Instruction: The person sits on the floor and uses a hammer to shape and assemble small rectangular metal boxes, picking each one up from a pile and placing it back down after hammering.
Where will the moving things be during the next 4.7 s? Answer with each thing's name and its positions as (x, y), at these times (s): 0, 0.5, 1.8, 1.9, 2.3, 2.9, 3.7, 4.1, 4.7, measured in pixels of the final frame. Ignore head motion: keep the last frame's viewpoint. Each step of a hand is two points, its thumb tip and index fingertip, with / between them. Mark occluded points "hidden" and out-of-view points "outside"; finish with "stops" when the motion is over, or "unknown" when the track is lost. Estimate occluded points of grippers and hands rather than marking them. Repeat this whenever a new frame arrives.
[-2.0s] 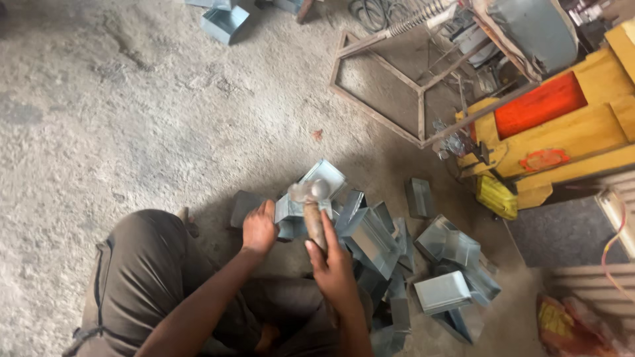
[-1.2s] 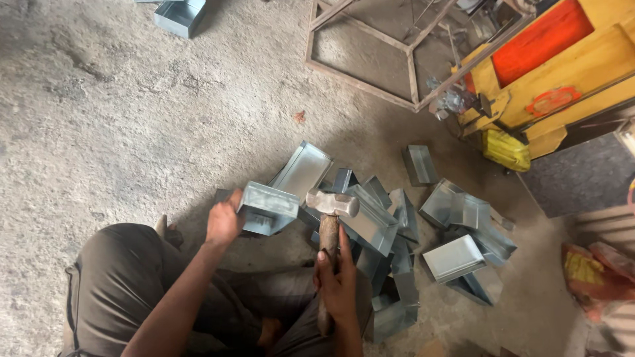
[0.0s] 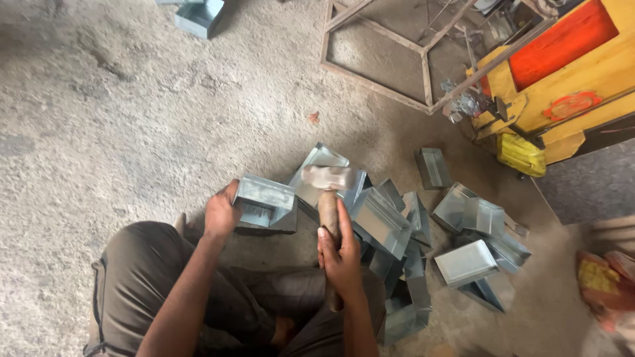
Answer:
hammer with wooden handle: (328, 208) (333, 217) (323, 216) (323, 212) (325, 220) (307, 221) (320, 227) (313, 237) (398, 211)
rectangular sheet metal box: (264, 201) (262, 199) (266, 199) (266, 198) (267, 201) (267, 202) (257, 210) (255, 215) (269, 200)
left hand: (239, 198)/(240, 185) (237, 199)/(238, 183) (241, 200)/(239, 183) (243, 199)/(240, 182) (243, 202)/(241, 185) (240, 202)/(239, 184) (261, 204)/(264, 197) (237, 211)/(243, 187) (270, 186)/(271, 174)
right hand: (320, 233)/(337, 202) (324, 241)/(342, 208) (318, 240)/(330, 207) (317, 232)/(330, 200) (318, 240)/(334, 210) (300, 243)/(313, 210) (314, 242)/(331, 218) (308, 254)/(323, 228) (380, 237)/(418, 202)

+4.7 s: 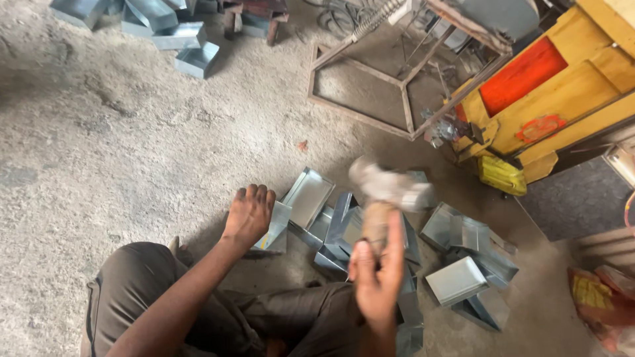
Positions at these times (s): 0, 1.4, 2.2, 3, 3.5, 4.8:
hammer with wooden handle: (377, 223) (331, 243) (306, 246) (390, 225) (339, 221) (337, 235)
rectangular sheet metal box: (264, 222) (272, 225) (251, 243) (265, 227) (264, 227) (250, 230)
left hand: (265, 208)/(265, 198) (254, 229)/(240, 210) (230, 238)/(227, 243) (241, 225)/(244, 213) (243, 226)/(243, 211) (253, 229)/(257, 215)
right hand: (361, 247)/(394, 215) (324, 263)/(340, 238) (300, 261)/(312, 239) (367, 245)/(413, 218) (334, 247)/(351, 217) (329, 258)/(351, 230)

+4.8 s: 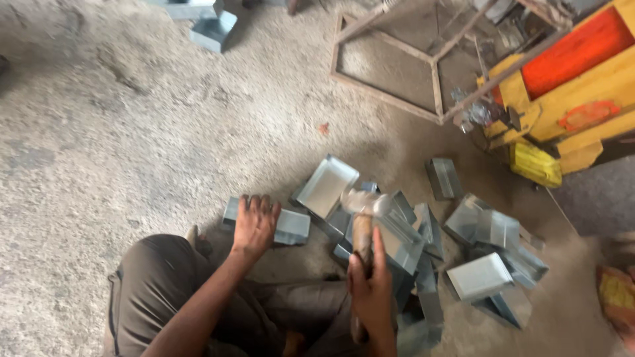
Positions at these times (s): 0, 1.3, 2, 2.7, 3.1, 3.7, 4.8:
hammer with wooden handle: (362, 234) (337, 245) (325, 258) (320, 262) (321, 261) (336, 238) (331, 252)
left hand: (271, 220)/(276, 206) (270, 214)/(263, 206) (233, 233)/(225, 233) (227, 239)/(211, 239) (258, 197)/(285, 180) (277, 259)/(267, 204) (268, 242)/(274, 205)
right hand: (353, 259)/(378, 229) (326, 264)/(345, 240) (319, 268)/(329, 244) (313, 273)/(321, 251) (313, 271)/(323, 249) (328, 264)/(342, 238) (324, 263)/(335, 243)

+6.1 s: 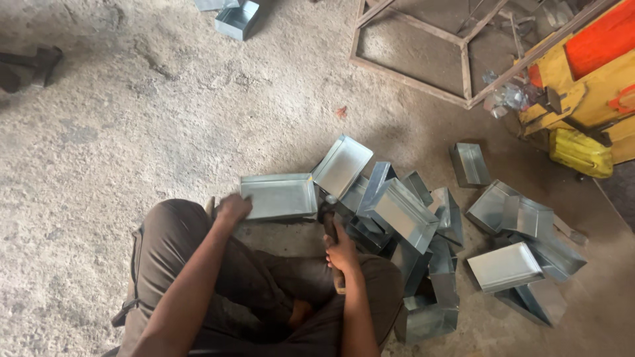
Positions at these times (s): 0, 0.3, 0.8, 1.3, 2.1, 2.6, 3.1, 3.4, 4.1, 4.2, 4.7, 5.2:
hammer with wooden handle: (330, 228) (338, 213) (277, 188) (311, 189) (335, 225) (343, 225) (344, 229) (335, 226) (339, 235) (343, 230) (347, 207) (333, 200)
rectangular sheet metal box: (279, 196) (288, 185) (287, 190) (250, 173) (255, 180) (273, 180) outside stops
rectangular sheet metal box: (404, 214) (404, 214) (404, 214) (404, 214) (404, 214) (404, 214) (404, 214) (404, 214) (324, 185) (302, 181) (296, 186) (297, 173)
left hand: (255, 194)/(240, 197) (260, 193)/(254, 179) (264, 201)/(259, 183) (257, 171)/(260, 157) (261, 173)/(244, 139) (256, 182)/(255, 193) (261, 57)/(265, 59) (343, 179)/(334, 147) (291, 194)/(292, 188) (272, 196)/(270, 191) (301, 183)/(288, 152) (304, 168)/(288, 142)
right hand: (325, 236)/(333, 219) (330, 232)/(343, 211) (278, 216)/(286, 186) (309, 220)/(321, 193) (328, 240)/(338, 221) (337, 227)/(347, 218) (335, 229)/(345, 215) (326, 235)/(336, 224) (332, 238)/(340, 226) (336, 233)/(345, 222) (338, 226)/(353, 206) (324, 223)/(338, 198)

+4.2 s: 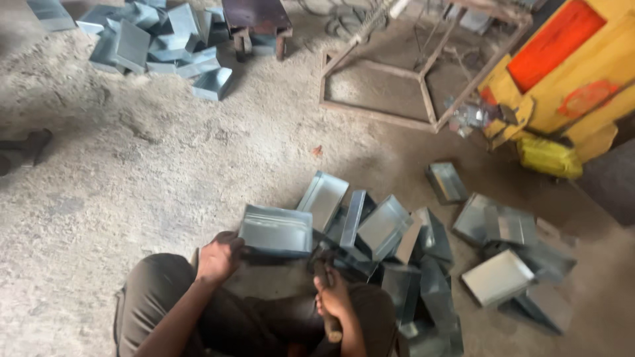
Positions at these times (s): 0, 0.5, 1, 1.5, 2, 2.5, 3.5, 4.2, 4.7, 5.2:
hammer with wooden handle: (321, 278) (320, 253) (306, 248) (307, 251) (310, 244) (332, 252) (304, 254) (320, 258) (355, 239) (306, 240)
rectangular sheet metal box: (277, 231) (273, 236) (274, 224) (272, 227) (280, 248) (284, 241) (275, 227) (275, 249) (269, 229) (272, 234)
left hand: (244, 250)/(243, 245) (273, 233)/(259, 204) (276, 219)/(260, 195) (277, 230)/(262, 202) (275, 252)/(262, 222) (270, 249)/(269, 226) (277, 239)/(268, 201) (262, 235)/(268, 221) (262, 235)/(264, 211) (270, 233)/(269, 216)
right hand: (314, 281)/(322, 269) (312, 274)/(325, 252) (298, 273)/(310, 246) (298, 273)/(315, 250) (300, 262)/(317, 241) (321, 269)/(338, 250) (298, 276)/(313, 249) (310, 276)/(327, 257) (328, 262)/(368, 237) (296, 259)/(315, 235)

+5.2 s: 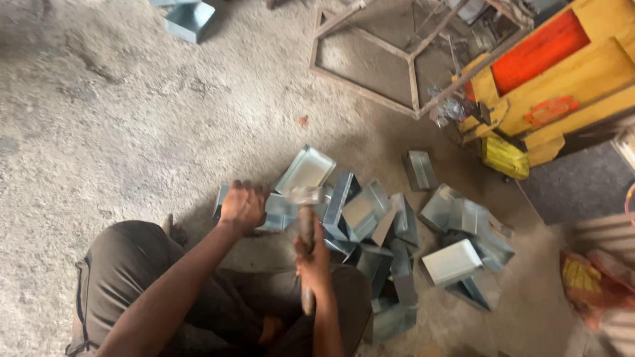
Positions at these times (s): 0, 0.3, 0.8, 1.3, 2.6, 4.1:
hammer with wooden handle: (307, 224) (348, 240) (301, 239) (279, 232) (331, 234) (347, 259)
rectangular sheet metal box: (256, 208) (260, 217) (272, 220) (272, 218) (245, 210) (250, 217)
left hand: (262, 211)/(262, 193) (244, 211)/(248, 184) (235, 227)/(232, 209) (230, 225)/(231, 209) (279, 224)/(271, 200) (212, 218)/(199, 195)
right hand: (297, 244)/(315, 218) (328, 253)/(358, 231) (289, 243)/(312, 226) (266, 250)/(282, 232) (318, 245)/(321, 243) (321, 256)/(333, 241)

